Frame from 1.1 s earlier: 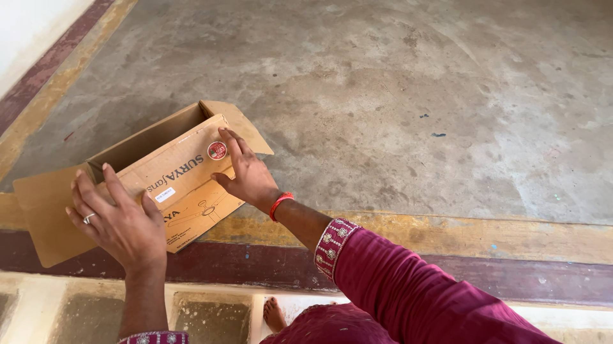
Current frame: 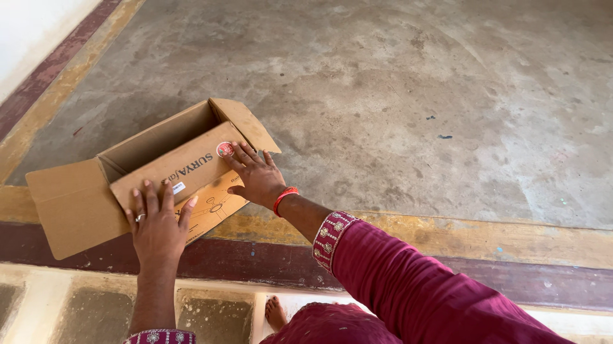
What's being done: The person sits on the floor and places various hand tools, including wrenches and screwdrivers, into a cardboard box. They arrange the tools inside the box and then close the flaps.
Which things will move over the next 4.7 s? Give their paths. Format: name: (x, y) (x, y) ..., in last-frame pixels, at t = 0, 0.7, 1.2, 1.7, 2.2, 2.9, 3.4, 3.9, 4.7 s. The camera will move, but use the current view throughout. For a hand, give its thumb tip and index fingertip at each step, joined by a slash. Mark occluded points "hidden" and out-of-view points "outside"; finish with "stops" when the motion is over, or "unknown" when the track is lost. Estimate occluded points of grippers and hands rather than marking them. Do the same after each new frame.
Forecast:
brown cardboard box: (170, 179) (172, 179) (176, 178) (179, 177) (186, 173) (185, 171) (174, 165) (177, 170) (182, 169)
left hand: (193, 202)/(167, 181) (193, 201)/(170, 186) (158, 195)/(122, 190) (100, 187)/(45, 182) (115, 159)/(94, 172) (126, 151)/(101, 162) (73, 121)/(85, 132) (135, 161)/(128, 162) (153, 181)/(143, 174)
right hand: (228, 193)/(223, 154) (229, 192)/(227, 158) (222, 186)/(227, 153) (220, 185)/(231, 156) (216, 178)/(227, 151) (217, 170)/(223, 153) (217, 170)/(222, 154) (217, 167)/(224, 149) (265, 131)/(295, 145)

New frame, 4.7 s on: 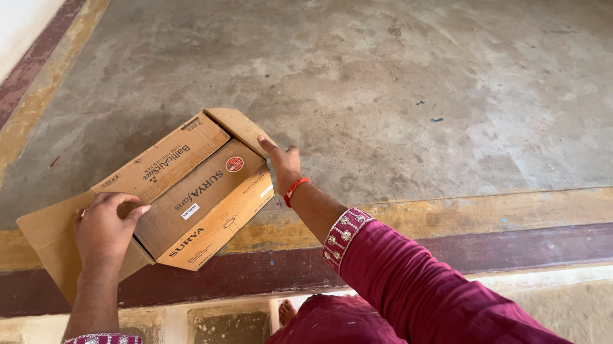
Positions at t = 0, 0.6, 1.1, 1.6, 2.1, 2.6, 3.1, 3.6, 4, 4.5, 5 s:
left hand: (147, 208)/(134, 202) (144, 210)/(133, 204) (144, 210)/(135, 206) (147, 211)/(136, 205) (137, 212)/(118, 208) (81, 232)/(52, 252) (111, 180)/(112, 200) (176, 211)/(165, 194) (173, 211)/(163, 194) (163, 200)/(150, 183) (185, 207)/(170, 193)
right hand: (259, 140)/(289, 150) (273, 135)/(287, 145) (265, 120)/(255, 144) (219, 179)/(214, 167) (221, 187)/(217, 175) (222, 190)/(217, 178) (223, 189)/(218, 177) (221, 189)/(215, 177) (219, 190)/(213, 176) (211, 179)/(210, 163) (242, 169)/(226, 154)

